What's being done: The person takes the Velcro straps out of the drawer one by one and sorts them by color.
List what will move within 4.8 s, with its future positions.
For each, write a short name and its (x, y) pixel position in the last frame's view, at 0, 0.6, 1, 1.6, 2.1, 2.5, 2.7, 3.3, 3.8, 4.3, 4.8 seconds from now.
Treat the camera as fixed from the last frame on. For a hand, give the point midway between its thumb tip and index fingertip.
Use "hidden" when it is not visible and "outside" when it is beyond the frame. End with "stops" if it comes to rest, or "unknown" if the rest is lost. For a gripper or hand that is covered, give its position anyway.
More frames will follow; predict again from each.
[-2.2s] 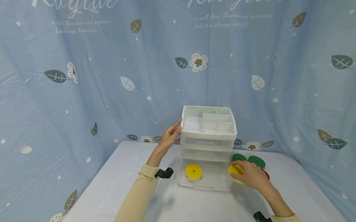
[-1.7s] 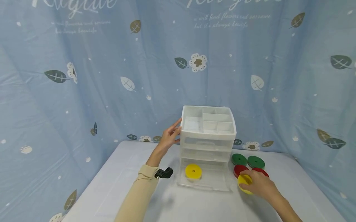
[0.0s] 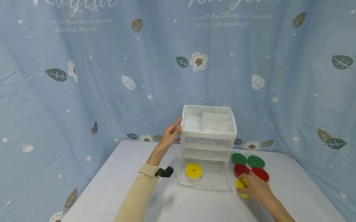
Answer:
yellow Velcro strap roll: (194, 171) (194, 171) (194, 171) (193, 171) (193, 170) (193, 171) (193, 171) (194, 170) (195, 169) (202, 168) (225, 168)
right hand: (238, 188) (219, 171) (197, 170) (189, 170) (188, 174) (188, 175) (188, 175) (189, 173) (190, 169) (196, 167) (220, 167)

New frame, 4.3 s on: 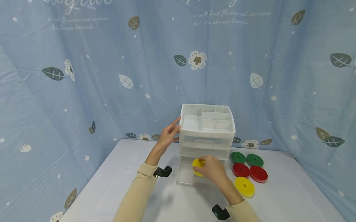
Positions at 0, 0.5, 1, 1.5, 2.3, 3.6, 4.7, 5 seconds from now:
yellow Velcro strap roll: (200, 167) (223, 167) (251, 177) (262, 186) (265, 190) stops
right hand: (195, 166) (219, 166) (247, 176) (258, 187) (260, 193) (252, 183) (203, 184) (204, 183)

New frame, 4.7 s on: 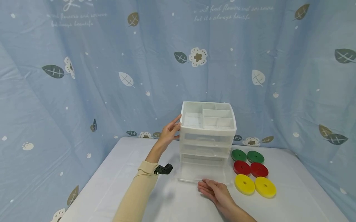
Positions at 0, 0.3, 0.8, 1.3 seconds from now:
right hand: (204, 183) (205, 181) (204, 180) (202, 171)

